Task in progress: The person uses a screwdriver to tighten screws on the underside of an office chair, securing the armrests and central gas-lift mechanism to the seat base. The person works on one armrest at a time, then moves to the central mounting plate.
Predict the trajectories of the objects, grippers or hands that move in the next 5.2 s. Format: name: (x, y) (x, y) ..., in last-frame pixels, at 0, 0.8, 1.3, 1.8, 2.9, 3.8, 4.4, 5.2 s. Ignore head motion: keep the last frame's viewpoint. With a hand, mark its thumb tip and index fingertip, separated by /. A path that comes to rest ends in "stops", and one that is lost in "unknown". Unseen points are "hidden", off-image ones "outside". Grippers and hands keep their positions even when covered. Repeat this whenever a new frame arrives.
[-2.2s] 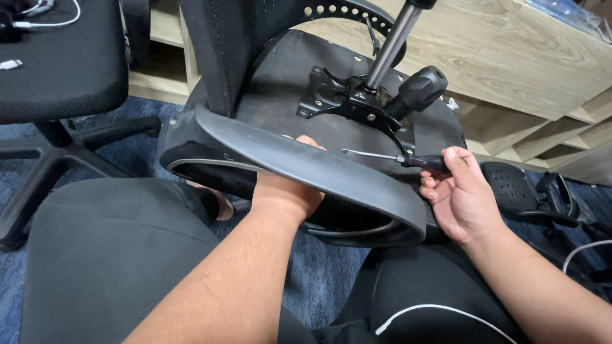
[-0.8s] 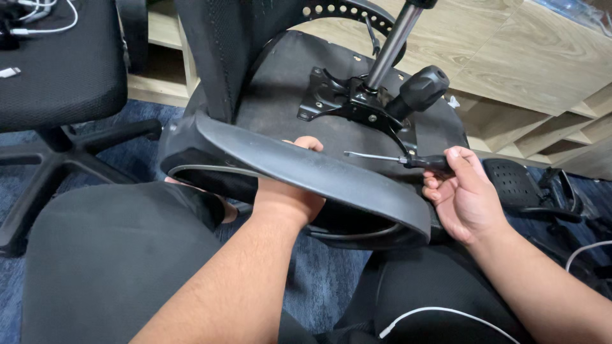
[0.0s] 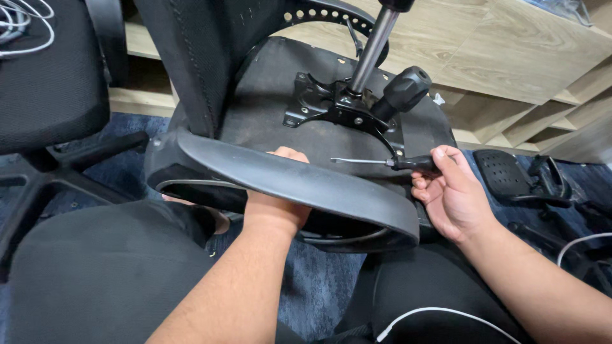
left hand: (304, 173)/(298, 171) (316, 178)/(317, 169) (316, 179)/(318, 168) (323, 171)/(312, 164) (315, 182)/(320, 168) (309, 181)/(309, 181) (308, 182)/(302, 175) (308, 180)/(308, 176)

